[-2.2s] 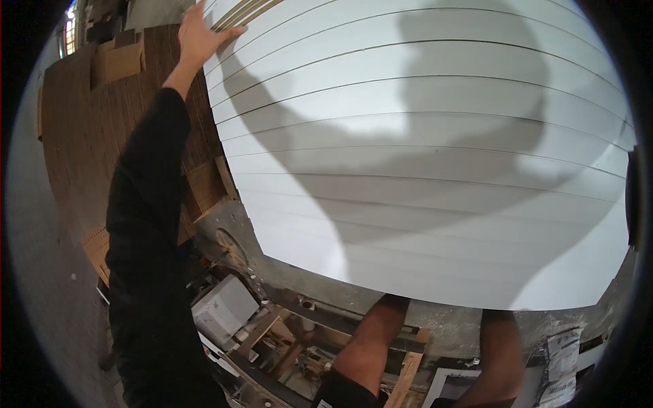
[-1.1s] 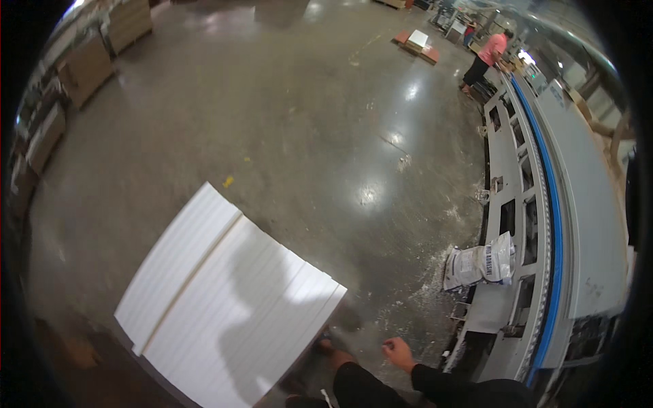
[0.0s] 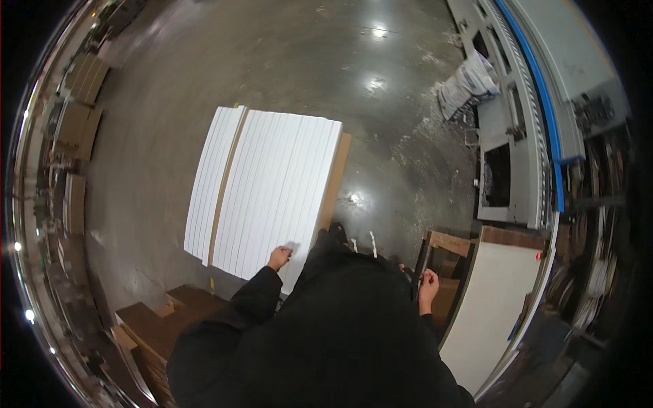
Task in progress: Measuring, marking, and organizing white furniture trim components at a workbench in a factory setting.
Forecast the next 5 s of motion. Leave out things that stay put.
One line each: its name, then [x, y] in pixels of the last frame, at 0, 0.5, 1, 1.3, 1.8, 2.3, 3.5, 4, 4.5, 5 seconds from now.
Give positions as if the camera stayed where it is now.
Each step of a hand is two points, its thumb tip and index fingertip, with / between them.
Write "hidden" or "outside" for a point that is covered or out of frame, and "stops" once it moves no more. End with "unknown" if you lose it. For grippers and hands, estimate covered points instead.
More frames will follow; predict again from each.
white trim strip: hidden [485, 388] [485, 388] [485, 388] [478, 399] [476, 389] [464, 359] [459, 347] [456, 362] hidden
white trim strip: hidden [528, 288] [528, 288] [528, 288] [528, 288] [528, 288] [471, 323] [464, 323] [459, 337] hidden
white trim strip: hidden hidden hidden hidden hidden [554, 331] [554, 331] [544, 304] [517, 356] [486, 394]
left hand: [293, 248]/[291, 250] [378, 200]/[376, 198] [484, 270]/[487, 263] [506, 307]/[514, 301] [494, 363]/[507, 361] [480, 342]/[488, 336] [489, 289]/[491, 287] [534, 244]/[540, 238] [492, 322]/[503, 314] [470, 323]/[482, 323]
right hand: [426, 271]/[425, 270] [449, 306]/[449, 305] [454, 326]/[454, 326] [417, 341]/[415, 341] [368, 344]/[366, 343] [471, 378]/[480, 382] [469, 344]/[485, 341] [461, 333]/[476, 334] [463, 335]/[472, 337] [471, 334]/[477, 335]

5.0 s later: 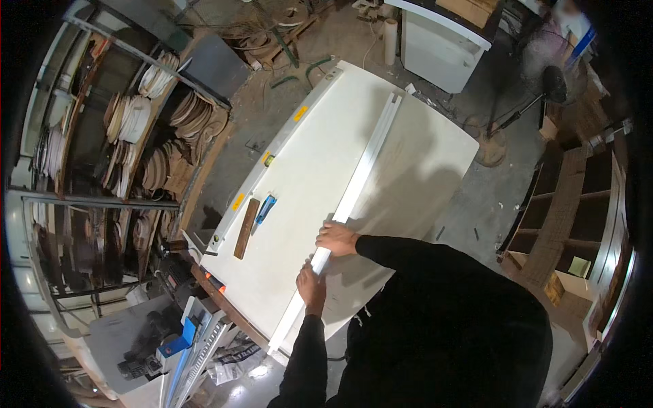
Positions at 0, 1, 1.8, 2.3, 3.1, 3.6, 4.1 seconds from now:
white trim strip: [341, 216] [379, 209] [371, 253] [357, 279] [386, 249] [393, 247] [400, 221]
left hand: [329, 272]/[312, 260] [336, 275]/[315, 269] [357, 276]/[342, 268] [359, 280]/[341, 276] [356, 285]/[338, 280] [359, 281]/[339, 275] [270, 204]/[254, 207]
right hand: [331, 250]/[323, 244] [408, 120]/[411, 99] [445, 125]/[444, 117] [449, 130]/[449, 120] [450, 137]/[456, 129] [426, 200]/[410, 179] [419, 206]/[409, 191]

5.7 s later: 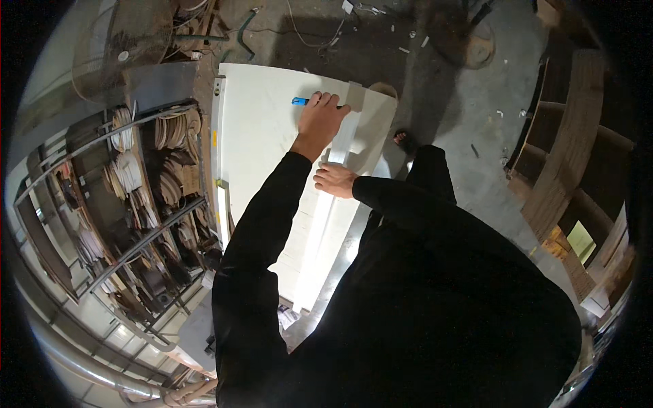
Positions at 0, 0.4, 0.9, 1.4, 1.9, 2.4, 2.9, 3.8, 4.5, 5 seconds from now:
white trim strip: [325, 202] [326, 204] [326, 204] [327, 205] [332, 200] [325, 203] [326, 204] [329, 226] [341, 234] [334, 222]
blue utility knife: [312, 103] [311, 102] [314, 97] [266, 157] [306, 111] [311, 100] [313, 99] [278, 247] [255, 263] hidden
left hand: [337, 114]/[345, 108] [337, 114]/[344, 108] [337, 110]/[341, 106] [282, 144]/[282, 137] [328, 113]/[337, 105] [336, 112]/[343, 107] [338, 113]/[341, 108] [279, 243]/[276, 241] [250, 256]/[247, 259] [237, 255]/[229, 253]
right hand: [323, 184]/[325, 183] [324, 184]/[325, 182] [324, 184]/[325, 182] [330, 185]/[329, 183] [335, 187]/[325, 180] [325, 186]/[325, 184] [324, 185]/[325, 183] [356, 177]/[340, 169] [364, 170]/[346, 162] [354, 180]/[336, 169]

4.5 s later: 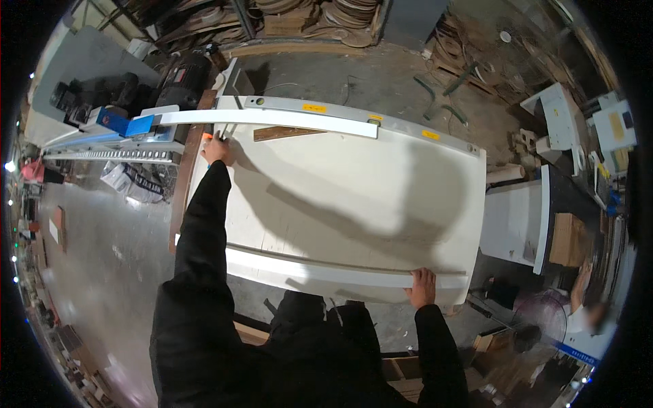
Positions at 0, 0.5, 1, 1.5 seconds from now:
white trim strip: [316, 272] [344, 271] [376, 265] [394, 252]
white trim strip: [253, 117] [277, 114] [377, 201] [374, 261]
left hand: [227, 140]/[219, 133] [227, 120]/[226, 104] [313, 174]/[325, 163] [335, 228]/[335, 217]
right hand: [407, 287]/[414, 273] [394, 280]/[403, 263] [390, 274]/[405, 254] [383, 271]/[402, 248]

